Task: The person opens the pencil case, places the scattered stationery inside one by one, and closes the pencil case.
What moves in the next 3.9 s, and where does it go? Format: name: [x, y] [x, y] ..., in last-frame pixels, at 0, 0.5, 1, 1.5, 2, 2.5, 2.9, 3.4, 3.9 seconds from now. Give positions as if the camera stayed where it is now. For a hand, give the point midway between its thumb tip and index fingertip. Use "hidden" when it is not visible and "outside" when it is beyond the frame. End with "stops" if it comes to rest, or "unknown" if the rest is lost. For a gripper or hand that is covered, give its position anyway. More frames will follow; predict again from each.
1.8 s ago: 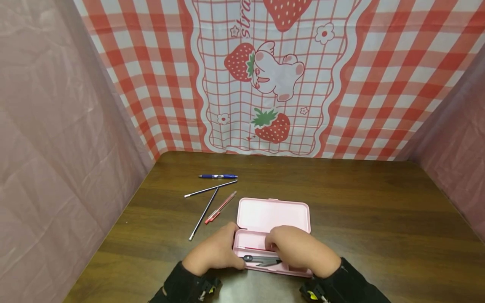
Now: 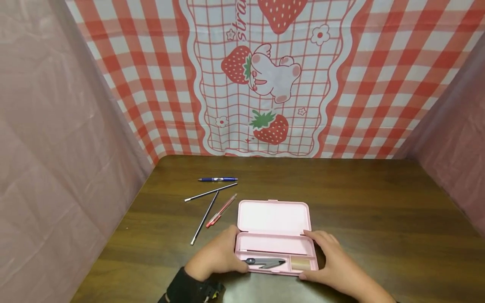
red pen with clear barrel: [221, 210] [221, 210] [221, 210] [221, 210] [227, 207] [228, 207] [234, 205] [254, 218] [271, 242]
left hand: [249, 252] [249, 251] [236, 228] [228, 212] [227, 210] [228, 210] [233, 210] [254, 221] [267, 242]

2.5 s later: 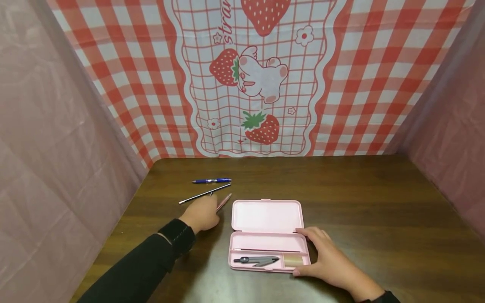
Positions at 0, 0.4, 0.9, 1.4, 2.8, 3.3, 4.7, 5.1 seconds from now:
red pen with clear barrel: [219, 207] [224, 205] [244, 217] [261, 239] [266, 249] stops
dark blue pencil: [211, 194] [211, 194] [211, 194] [211, 194] [211, 194] [211, 194] [196, 220] [197, 217]
left hand: [221, 211] [225, 210] [246, 220] [259, 241] [264, 245] [234, 228] [200, 223] [199, 223]

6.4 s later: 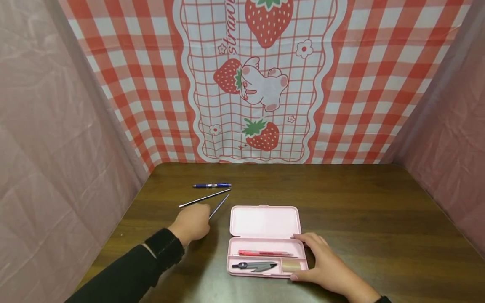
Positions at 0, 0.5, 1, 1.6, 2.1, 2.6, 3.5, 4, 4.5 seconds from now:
dark blue pencil: [210, 218] [228, 221] [234, 220] [248, 230] [264, 245] [267, 250] stops
left hand: [211, 222] [231, 222] [239, 219] [250, 230] [264, 243] [263, 248] [257, 248] [264, 250] [254, 240]

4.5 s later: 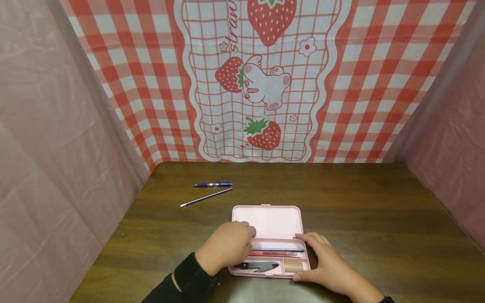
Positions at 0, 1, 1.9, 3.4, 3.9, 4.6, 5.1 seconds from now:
dark blue pencil: [206, 197] [206, 197] [207, 200] [214, 202] [231, 203] [256, 223] [267, 239]
left hand: [256, 240] [211, 202] [208, 206] [211, 204] [227, 206] [251, 225] [259, 241]

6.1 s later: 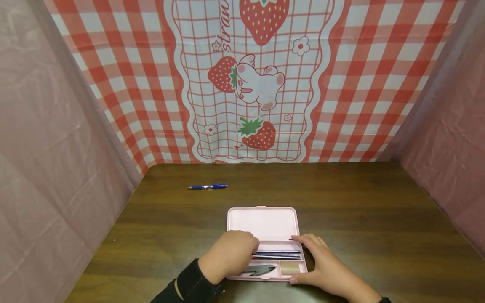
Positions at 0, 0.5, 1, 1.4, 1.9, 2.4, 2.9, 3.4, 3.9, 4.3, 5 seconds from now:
left hand: [254, 253] [252, 250] [251, 249] [250, 246] [251, 246] [230, 208] [203, 176] [208, 175] [208, 189] stops

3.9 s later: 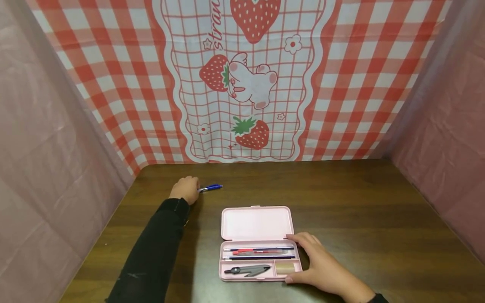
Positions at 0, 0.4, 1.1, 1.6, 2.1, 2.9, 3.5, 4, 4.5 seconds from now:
blue ballpoint pen: [203, 189] [203, 189] [202, 187] [208, 191] [215, 196] [240, 220] [260, 241] [253, 246] [254, 248]
left hand: [202, 190] [202, 189] [201, 187] [208, 193] [214, 197] [238, 221] [256, 239] [250, 244] [253, 245]

